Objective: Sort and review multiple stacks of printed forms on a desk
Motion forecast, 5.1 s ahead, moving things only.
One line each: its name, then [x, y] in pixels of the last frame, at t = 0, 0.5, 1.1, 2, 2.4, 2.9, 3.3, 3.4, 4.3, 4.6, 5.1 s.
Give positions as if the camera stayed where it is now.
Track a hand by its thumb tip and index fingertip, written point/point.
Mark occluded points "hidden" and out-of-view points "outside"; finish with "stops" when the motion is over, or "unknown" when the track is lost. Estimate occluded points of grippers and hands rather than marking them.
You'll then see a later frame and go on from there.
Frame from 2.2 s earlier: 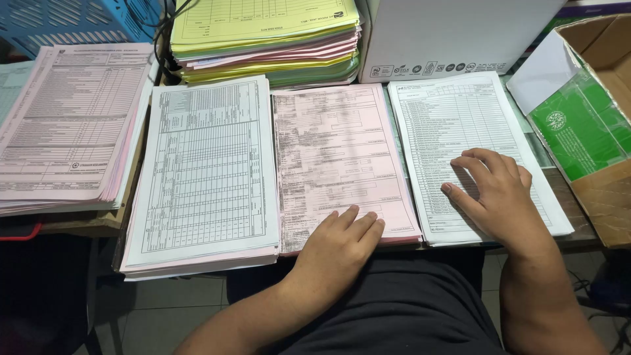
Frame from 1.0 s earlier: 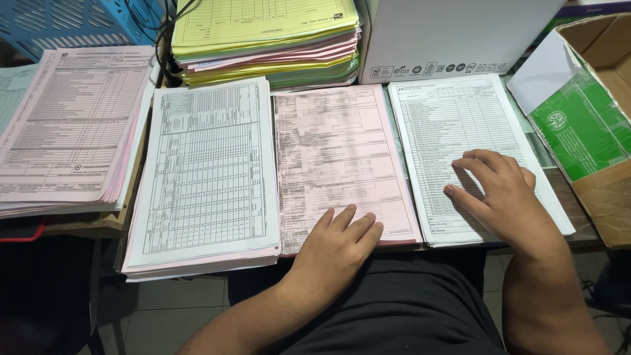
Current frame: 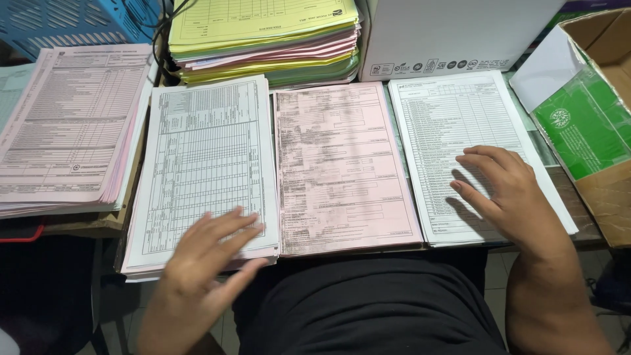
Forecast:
white form with sideways table: [205, 173] [205, 169] [207, 170] [356, 194] [362, 195] [454, 145] [475, 156] [476, 155] [464, 155] stops
pink form with blue grid: hidden hidden [205, 175] [205, 175] [205, 175] [205, 175] [205, 175] [205, 175] [205, 175] [205, 171] [205, 160]
left hand: [263, 268]/[260, 227] [201, 266]/[213, 242] [180, 239]/[176, 236] [374, 284]/[372, 293] [380, 286]/[375, 298] [328, 255]/[324, 256] [278, 251]/[275, 229] [272, 251]/[268, 230] [226, 264]/[223, 230] [222, 268]/[223, 239] [245, 236]/[249, 226]
right hand: [456, 184]/[458, 161] [459, 187]/[457, 168] [463, 190]/[461, 171] [452, 265]/[435, 203] [447, 221]/[426, 219] [526, 176]/[526, 169] [547, 173]/[547, 164] [545, 172]/[545, 164] [484, 198]/[482, 170] [468, 196]/[466, 175] [469, 193]/[465, 176]

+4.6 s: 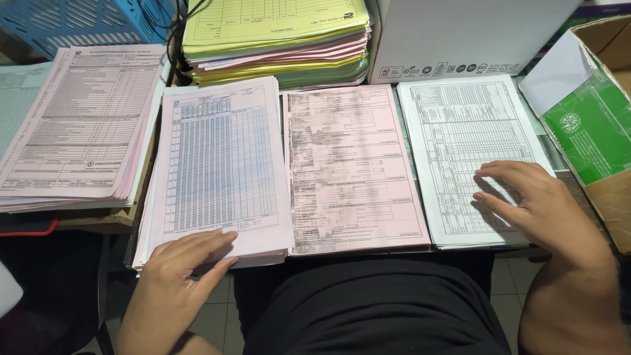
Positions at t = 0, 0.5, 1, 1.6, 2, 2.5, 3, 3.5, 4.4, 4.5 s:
pink form with blue grid: [221, 168] [223, 156] [378, 198] [356, 169] [360, 166] [351, 165] stops
left hand: [232, 265]/[234, 236] [257, 233]/[263, 222] [381, 265]/[392, 269] [367, 243]/[382, 243] [367, 241]/[380, 242] [349, 236]/[366, 244] [309, 246]/[311, 217] [265, 260]/[249, 202] [239, 205]/[240, 192] [253, 206]/[254, 193]
right hand: [478, 198]/[475, 178] [479, 196]/[474, 179] [486, 190]/[474, 180] [486, 190]/[476, 180] [486, 191]/[476, 181] [486, 193]/[475, 182] [500, 190]/[492, 174] [493, 187]/[485, 170] [481, 200]/[469, 180] [481, 205]/[467, 187]

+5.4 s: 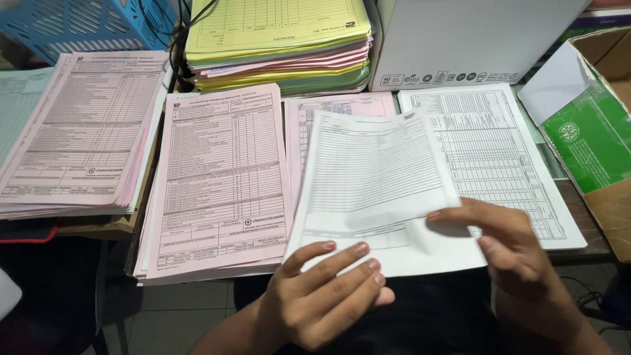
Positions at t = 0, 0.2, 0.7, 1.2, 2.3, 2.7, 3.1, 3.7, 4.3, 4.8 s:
white lined NIP form: [377, 192] [462, 153] [482, 165] stops
pink checklist form: [220, 179] [220, 179] [220, 179] [220, 179] [220, 179] [220, 179] [219, 181] [345, 186] [354, 171] [353, 169]
left hand: [392, 292]/[378, 286] [347, 303]/[325, 243] [322, 243]/[303, 222] [330, 262]/[306, 251] [312, 257]/[308, 225] [237, 274]/[245, 244] [226, 263]/[241, 240] [384, 264]/[392, 260] [384, 248]/[398, 237] [380, 244]/[395, 232]
right hand: [481, 244]/[431, 226] [608, 179]/[534, 184] [567, 179]/[560, 185] [564, 180]/[554, 191] [445, 217]/[439, 192] [461, 197]/[470, 202] [453, 205]/[467, 208] [455, 206]/[464, 210] stops

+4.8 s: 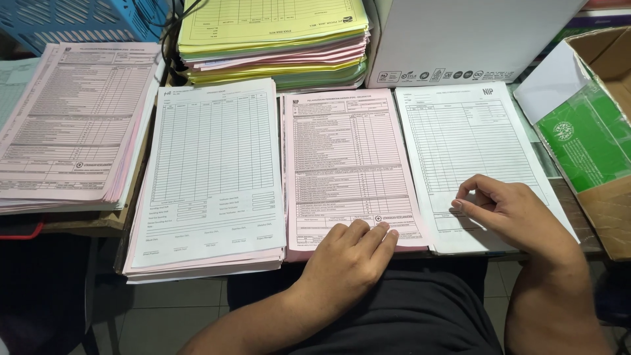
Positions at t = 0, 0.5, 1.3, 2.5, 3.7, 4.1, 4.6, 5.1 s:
left hand: [377, 243]/[392, 231] [367, 241]/[386, 232] [240, 272]/[243, 235] [213, 267]/[224, 233] [231, 272]/[232, 237] [255, 271]/[237, 215] [251, 256]/[255, 222] [257, 247]/[237, 226]
right hand: [455, 206]/[459, 209] [457, 202]/[459, 202] [457, 204]/[457, 203] [457, 207]/[449, 199] stops

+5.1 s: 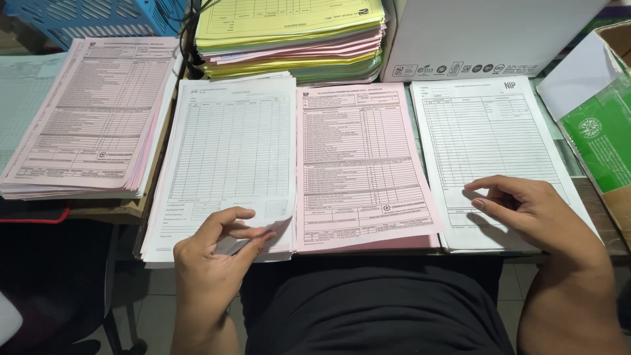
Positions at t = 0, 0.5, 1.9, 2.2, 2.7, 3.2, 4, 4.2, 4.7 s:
white ledger form with signature lines: [231, 166] [234, 164] [495, 162] stops
left hand: [269, 236]/[250, 215] [262, 229]/[267, 220] [267, 259]/[263, 245] [292, 271]/[287, 258] [298, 257]/[288, 233] [335, 248]/[312, 208] [294, 263]/[285, 224] [260, 264]/[259, 229] [273, 232]/[267, 219]
right hand: [478, 203]/[465, 194] [477, 206]/[465, 197] [574, 185]/[574, 180] [569, 187]/[572, 179] [564, 185]/[588, 168] [416, 208]/[428, 188] [413, 210]/[427, 166] [404, 241]/[398, 199] [382, 255]/[378, 246]

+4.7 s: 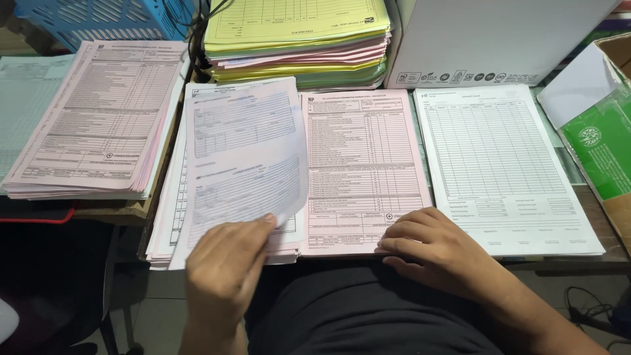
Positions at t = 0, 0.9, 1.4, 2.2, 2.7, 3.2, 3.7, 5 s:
pink two-section form: [245, 166] [375, 162] [364, 170] stops
white dense grid form: [177, 202] [177, 202] [177, 202] [177, 202] [177, 202] [232, 166] [232, 163] [240, 171]
left hand: [277, 235]/[271, 222] [362, 253]/[350, 244] [335, 250]/[333, 238] [340, 256]/[323, 250] [313, 265]/[304, 239] [236, 259]/[244, 237] [221, 253]/[228, 225] [280, 252]/[284, 242]
right hand: [383, 259]/[380, 250] [436, 230]/[426, 229] [425, 238]/[419, 236] [424, 235]/[416, 228] [404, 258]/[408, 232] [432, 263]/[430, 231] [451, 265]/[448, 236] [439, 239]/[427, 211]

